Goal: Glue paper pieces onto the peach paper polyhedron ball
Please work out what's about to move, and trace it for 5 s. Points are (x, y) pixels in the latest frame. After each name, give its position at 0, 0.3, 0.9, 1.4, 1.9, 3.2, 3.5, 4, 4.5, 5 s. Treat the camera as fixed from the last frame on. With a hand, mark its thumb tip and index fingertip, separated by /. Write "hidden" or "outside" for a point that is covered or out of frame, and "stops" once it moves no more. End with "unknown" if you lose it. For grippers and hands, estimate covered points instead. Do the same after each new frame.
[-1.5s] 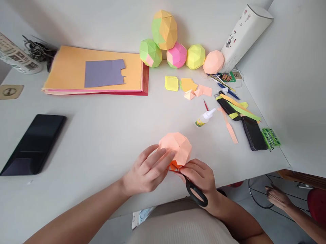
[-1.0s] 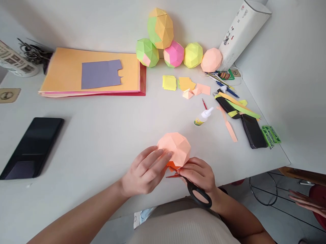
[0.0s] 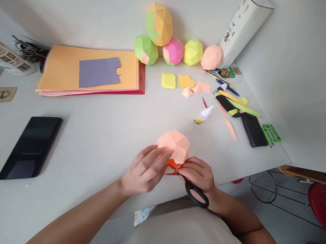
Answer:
black-handled scissors: (187, 182) (188, 182) (185, 181) (183, 177) (182, 178) (185, 178) (219, 174) (200, 169) (195, 169) (205, 176)
right hand: (181, 173)/(177, 175) (182, 173)/(177, 174) (182, 168)/(176, 174) (178, 168)/(175, 173) (180, 168)/(177, 176) (177, 169)/(179, 182) (196, 164)/(189, 160) (180, 159)/(185, 142) (183, 159)/(183, 144) (187, 161)/(190, 151)

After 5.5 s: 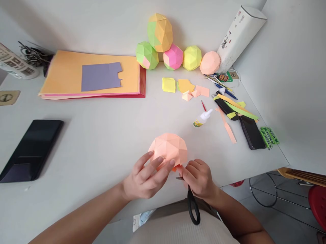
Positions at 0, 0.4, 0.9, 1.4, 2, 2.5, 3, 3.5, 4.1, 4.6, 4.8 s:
peach paper polyhedron ball with an opening: (169, 151) (175, 152) (167, 151) (158, 148) (159, 153) (160, 158) (157, 161) (156, 162) (157, 162) (157, 158) (161, 157)
black-handled scissors: (190, 192) (191, 192) (192, 171) (187, 144) (189, 148) (188, 148) (182, 152) (181, 153) (180, 156) (186, 149) (189, 147)
left hand: (165, 162)/(167, 173) (164, 165)/(167, 176) (171, 168)/(160, 134) (164, 163)/(146, 127) (158, 151)/(157, 137) (156, 157)/(164, 148) (152, 167)/(156, 171) (151, 167)/(156, 170) (152, 168)/(156, 172) (154, 159)/(156, 141) (161, 166)/(164, 139)
right hand: (182, 168)/(174, 166) (178, 171)/(175, 171) (174, 166)/(181, 172) (164, 150)/(172, 152) (165, 156)/(175, 158) (166, 163)/(175, 165) (159, 167)/(167, 170) (159, 169)/(166, 173) (163, 170)/(170, 178) (164, 161)/(175, 166) (168, 156)/(178, 163)

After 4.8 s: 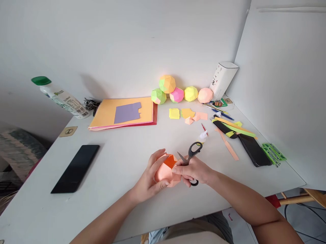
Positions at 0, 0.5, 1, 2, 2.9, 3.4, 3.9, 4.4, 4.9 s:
peach paper polyhedron ball with an opening: (168, 170) (169, 171) (168, 165) (169, 168) (173, 163) (167, 157) (164, 159) stops
black-handled scissors: (189, 161) (191, 161) (196, 157) (218, 156) stops
left hand: (167, 179)/(169, 155) (169, 187)/(165, 152) (172, 182)/(164, 151) (173, 180)/(162, 157) (173, 176)/(167, 153) (170, 168)/(156, 146) (153, 170)/(153, 148) (141, 152)/(144, 153) (144, 148)/(146, 151)
right hand: (173, 170)/(182, 176) (174, 171)/(185, 176) (182, 153)/(177, 165) (184, 187)/(178, 151) (182, 169)/(178, 147) (187, 170)/(181, 158) (186, 181)/(198, 187) (183, 144)/(179, 141) (182, 121)/(186, 118)

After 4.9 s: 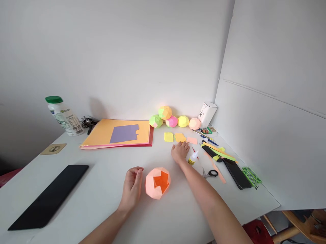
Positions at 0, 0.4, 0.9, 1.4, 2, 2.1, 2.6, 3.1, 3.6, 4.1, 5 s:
small glue bottle with yellow label: (193, 159) (193, 159) (193, 159) (193, 159) (193, 159) (193, 159) (193, 159) (190, 157) (194, 184) (192, 190) (191, 191)
folded peach paper piece: (182, 145) (182, 145) (182, 145) (177, 175) (171, 212) (170, 210) (170, 209) (176, 216) (174, 214) stops
left hand: (141, 169)/(140, 173) (142, 169)/(140, 174) (142, 168)/(138, 173) (141, 176)/(137, 179) (172, 217)/(176, 216) (172, 211)/(173, 218) (173, 208)/(170, 218) (178, 213)/(175, 224) (176, 207)/(175, 223) (175, 207)/(174, 224) (173, 204)/(172, 223)
right hand: (174, 145)/(178, 142) (175, 170)/(169, 164) (192, 161)/(186, 161) (180, 174)/(178, 174) (177, 207)/(177, 212) (174, 210)/(175, 215) (199, 159)/(201, 154) (188, 161)/(188, 153) (196, 188)/(194, 178) (192, 196)/(191, 185) (190, 198)/(191, 188)

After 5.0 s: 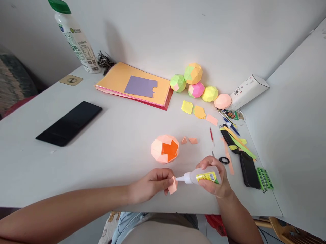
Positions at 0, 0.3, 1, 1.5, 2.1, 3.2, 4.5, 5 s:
small glue bottle with yellow label: (203, 176) (202, 177) (203, 180) (202, 179) (203, 178) (204, 184) (199, 164) (203, 163)
folded peach paper piece: (173, 185) (173, 186) (173, 186) (174, 188) (174, 186) (174, 187) (176, 189) (163, 174)
left hand: (179, 179)/(172, 193) (180, 180)/(173, 193) (180, 181)/(172, 193) (180, 183)/(173, 196) (178, 182)/(172, 195) (178, 182)/(172, 195) (180, 185)/(172, 199) (158, 173)/(163, 181)
right hand: (198, 182)/(202, 172) (198, 183)/(201, 173) (197, 186)/(200, 175) (197, 189)/(200, 178) (197, 182)/(201, 171) (197, 194)/(203, 181) (200, 161)/(197, 156) (207, 156)/(202, 154)

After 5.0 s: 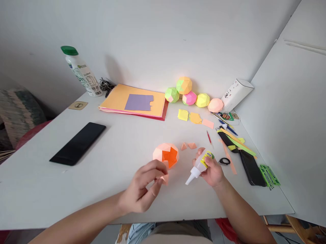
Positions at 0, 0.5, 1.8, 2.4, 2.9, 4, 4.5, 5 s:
peach paper polyhedron ball with an opening: (166, 156) (165, 157) (170, 156) (172, 155) stops
small glue bottle with yellow label: (201, 165) (198, 161) (191, 182) (193, 180) (192, 183) (194, 183) stops
left hand: (160, 178)/(165, 186) (156, 175)/(159, 182) (164, 176)/(167, 186) (165, 175)/(170, 185) (166, 175)/(171, 187) (165, 175)/(170, 185) (164, 175)/(171, 185) (164, 174)/(174, 182)
right hand: (204, 157)/(200, 156) (202, 155)/(197, 154) (185, 187)/(190, 180) (187, 185)/(191, 180) (185, 188)/(189, 182) (187, 185)/(192, 181) stops

